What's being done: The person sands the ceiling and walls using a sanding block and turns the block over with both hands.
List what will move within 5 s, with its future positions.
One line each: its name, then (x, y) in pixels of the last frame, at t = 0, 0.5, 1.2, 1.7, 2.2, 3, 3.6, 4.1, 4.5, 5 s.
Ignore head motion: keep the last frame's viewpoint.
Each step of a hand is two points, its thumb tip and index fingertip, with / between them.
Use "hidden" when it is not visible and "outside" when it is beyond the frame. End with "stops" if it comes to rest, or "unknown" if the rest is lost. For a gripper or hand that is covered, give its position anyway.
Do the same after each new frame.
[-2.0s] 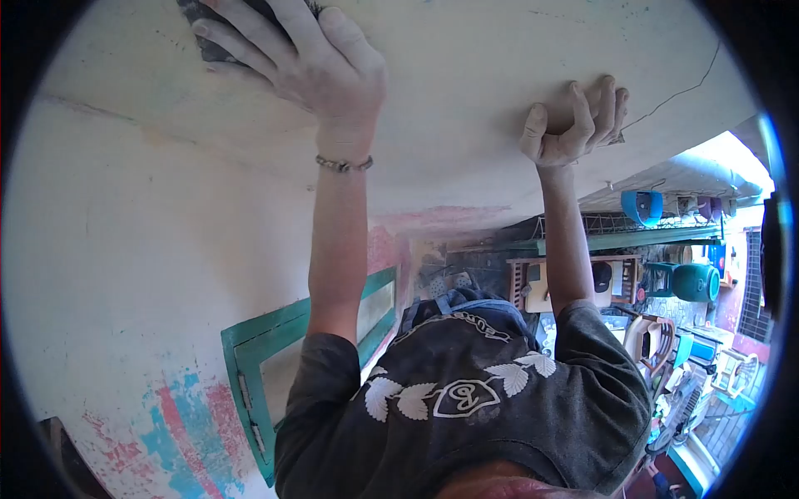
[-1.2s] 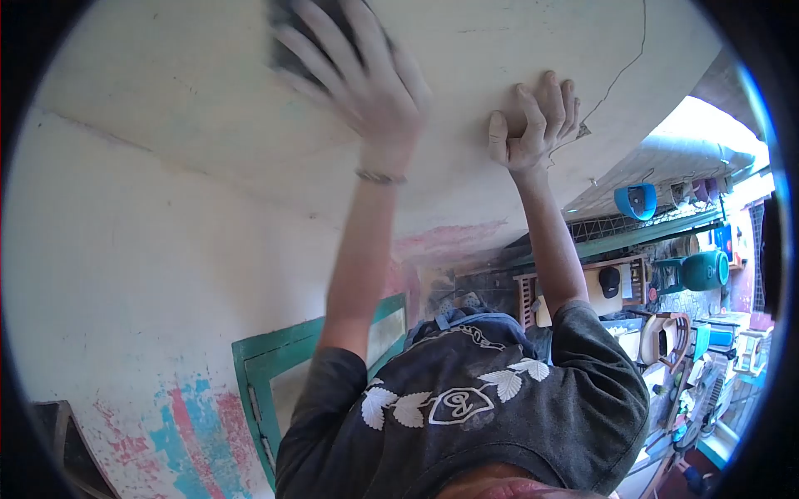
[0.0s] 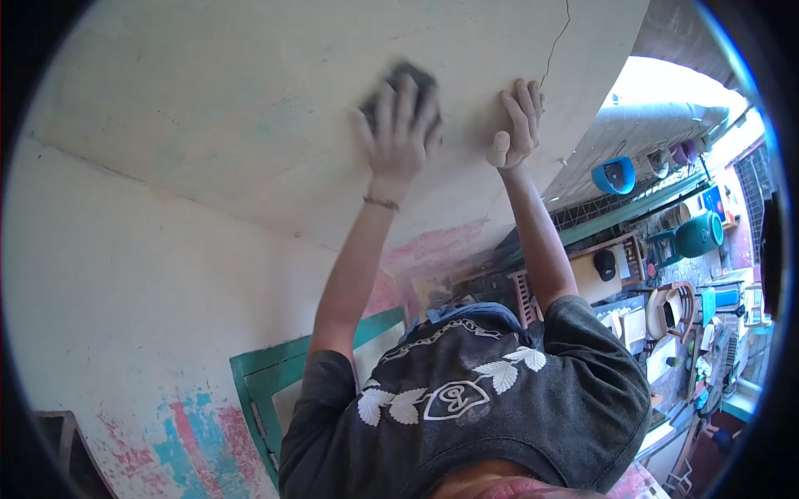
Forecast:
dark gray sandpaper pad: (402, 102) (440, 180) (456, 161) outside outside outside (480, 48) (487, 69) (461, 96) (437, 124)
left hand: (437, 123)/(428, 90) (449, 188)/(460, 173) (469, 177)/(479, 157) outside outside outside (514, 83)/(511, 33) (513, 86)/(512, 39) unknown
right hand: (506, 129)/(505, 93) (516, 176)/(520, 146) (539, 230)/(542, 210) (531, 243)/(533, 224) (551, 244)/(552, 228) (529, 253)/(530, 239) (514, 245)/(513, 230) (498, 257)/(498, 243) unknown

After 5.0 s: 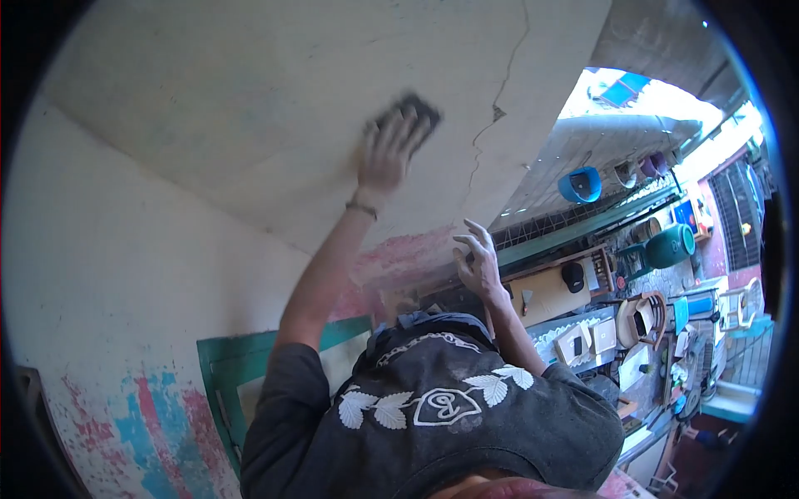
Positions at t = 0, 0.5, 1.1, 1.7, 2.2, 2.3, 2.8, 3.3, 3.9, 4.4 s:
dark gray sandpaper pad: (406, 125) (369, 134) (307, 29) (436, 207) (412, 247) (405, 250) (395, 254) (428, 262) (555, 66) hidden
left hand: (408, 142)/(419, 112) (388, 148)/(381, 120) (361, 20)/outside (425, 205)/(431, 201) (392, 234)/(402, 234) (386, 240)/(395, 240) (373, 250)/(380, 251) (401, 247)/(405, 250) (312, 97)/(300, 60) (318, 105)/(306, 73)
right hand: (459, 251)/(458, 237) (439, 244)/(437, 224) (439, 244)/(452, 207) (474, 248)/(486, 220) (419, 239)/(418, 222) (411, 239)/(410, 224) (401, 246)/(402, 238) (430, 245)/(422, 239) (538, 69)/(543, 40) unknown

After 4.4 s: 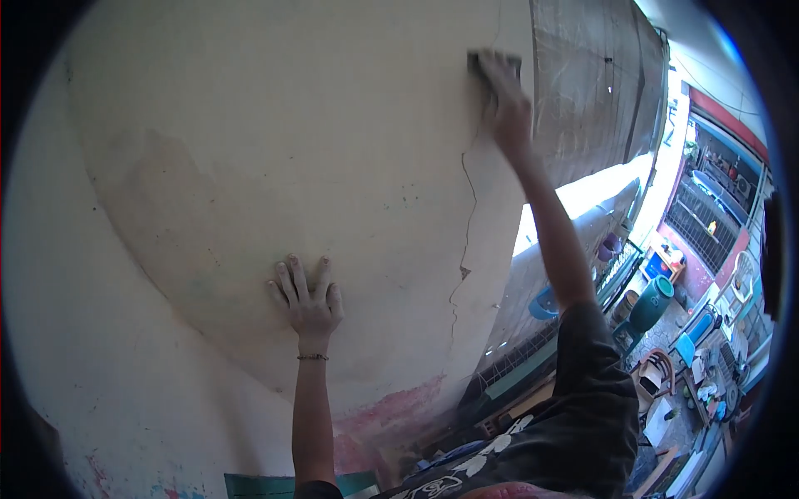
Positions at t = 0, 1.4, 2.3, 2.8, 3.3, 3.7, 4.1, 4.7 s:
dark gray sandpaper pad: (494, 75) (368, 75) (331, 23) (301, 230) (268, 215) (214, 30) (232, 282) (207, 282)
left hand: (332, 285)/(322, 258) (333, 289)/(326, 264) (307, 312)/(290, 287) (284, 323)/(252, 299) (282, 335)/(241, 312) (282, 338)/(240, 314) (235, 355)/(194, 334) (191, 393)/(161, 362)
right hand: (496, 84)/(484, 56) (373, 101)/(334, 82) (310, 12)/outside (312, 234)/(276, 244) (287, 235)/(251, 239) (211, 34)/(189, 27) (238, 276)/(212, 283) (216, 281)/(198, 290)

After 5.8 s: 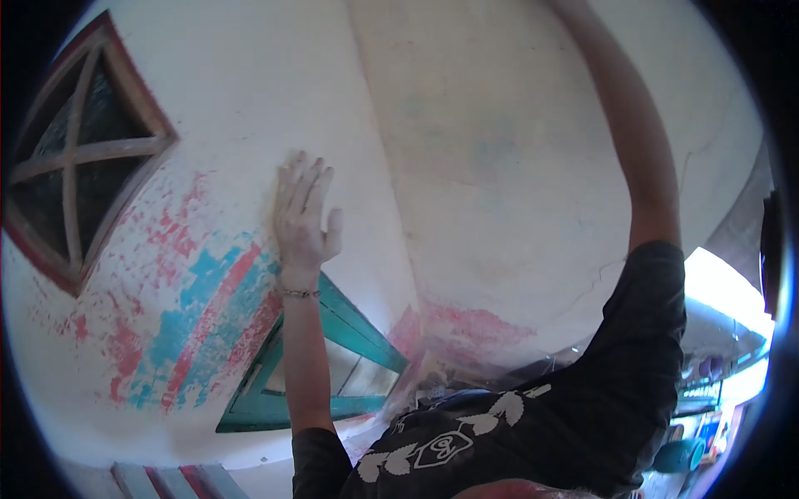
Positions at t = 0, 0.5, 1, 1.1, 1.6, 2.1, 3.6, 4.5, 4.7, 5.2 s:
dark gray sandpaper pad: hidden (536, 77) (525, 168) (536, 152) (550, 156) (675, 46) (591, 210) (686, 70) hidden (652, 71)
left hand: (337, 202)/(327, 166) (339, 178)/(322, 145) (337, 170)/(314, 140) (357, 162)/(333, 130) (468, 158)/(467, 117) (510, 169)/(514, 130) (520, 204)/(506, 136) (581, 111)/(592, 74) (559, 4)/outside (557, 45)/(558, 0)
right hand: outside (545, 84)/(524, 65) (530, 176)/(508, 158) (547, 154)/(523, 138) (554, 170)/(532, 152) (661, 48)/(647, 19) (616, 203)/(590, 184) unknown

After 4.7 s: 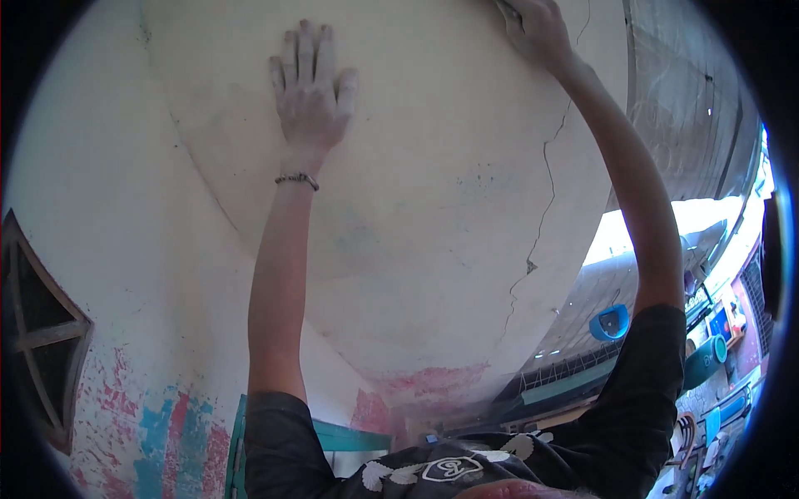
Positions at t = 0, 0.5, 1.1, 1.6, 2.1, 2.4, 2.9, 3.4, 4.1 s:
dark gray sandpaper pad: (507, 9) (472, 83) (511, 99) (560, 229) (586, 61) (551, 227) (625, 54) (592, 215) (583, 210)
left hand: (352, 71)/(330, 29) (362, 116)/(348, 69) (362, 131)/(349, 82) (367, 127)/(353, 78) (373, 130)/(355, 82) (376, 131)/(358, 82) (381, 130)/(361, 82) unknown
right hand: outside (484, 104)/(449, 100) (514, 121)/(486, 112) (556, 242)/(549, 223) (584, 86)/(573, 51) (548, 235)/(544, 217) (620, 46)/(613, 25) (596, 223)/(594, 202) (578, 225)/(577, 205)

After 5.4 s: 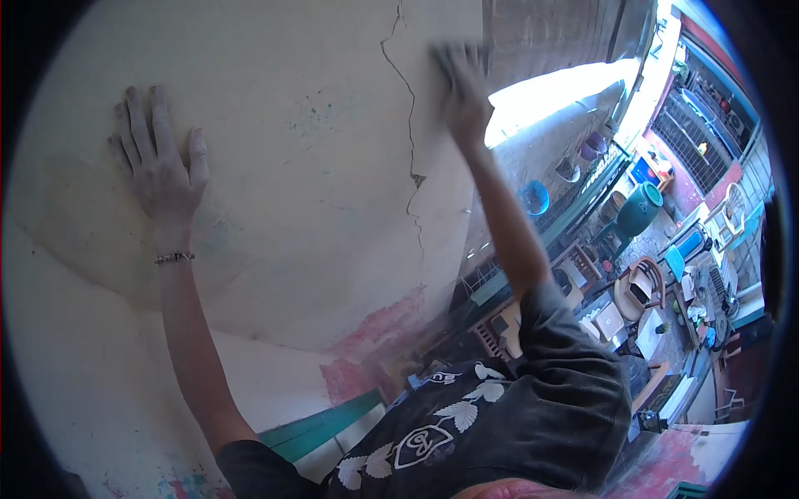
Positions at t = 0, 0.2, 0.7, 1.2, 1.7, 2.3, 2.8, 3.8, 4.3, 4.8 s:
dark gray sandpaper pad: (457, 65) (453, 102) (443, 176) (460, 85) (448, 23) (460, 177) (456, 180) (447, 247) (455, 200) (459, 168)
right hand: (458, 74)/(453, 52) outside (439, 185)/(439, 166) (454, 94)/(452, 68) outside (454, 177)/(467, 164) (445, 184)/(457, 169) (444, 243)/(451, 235) (440, 206)/(449, 193) (445, 171)/(454, 157)

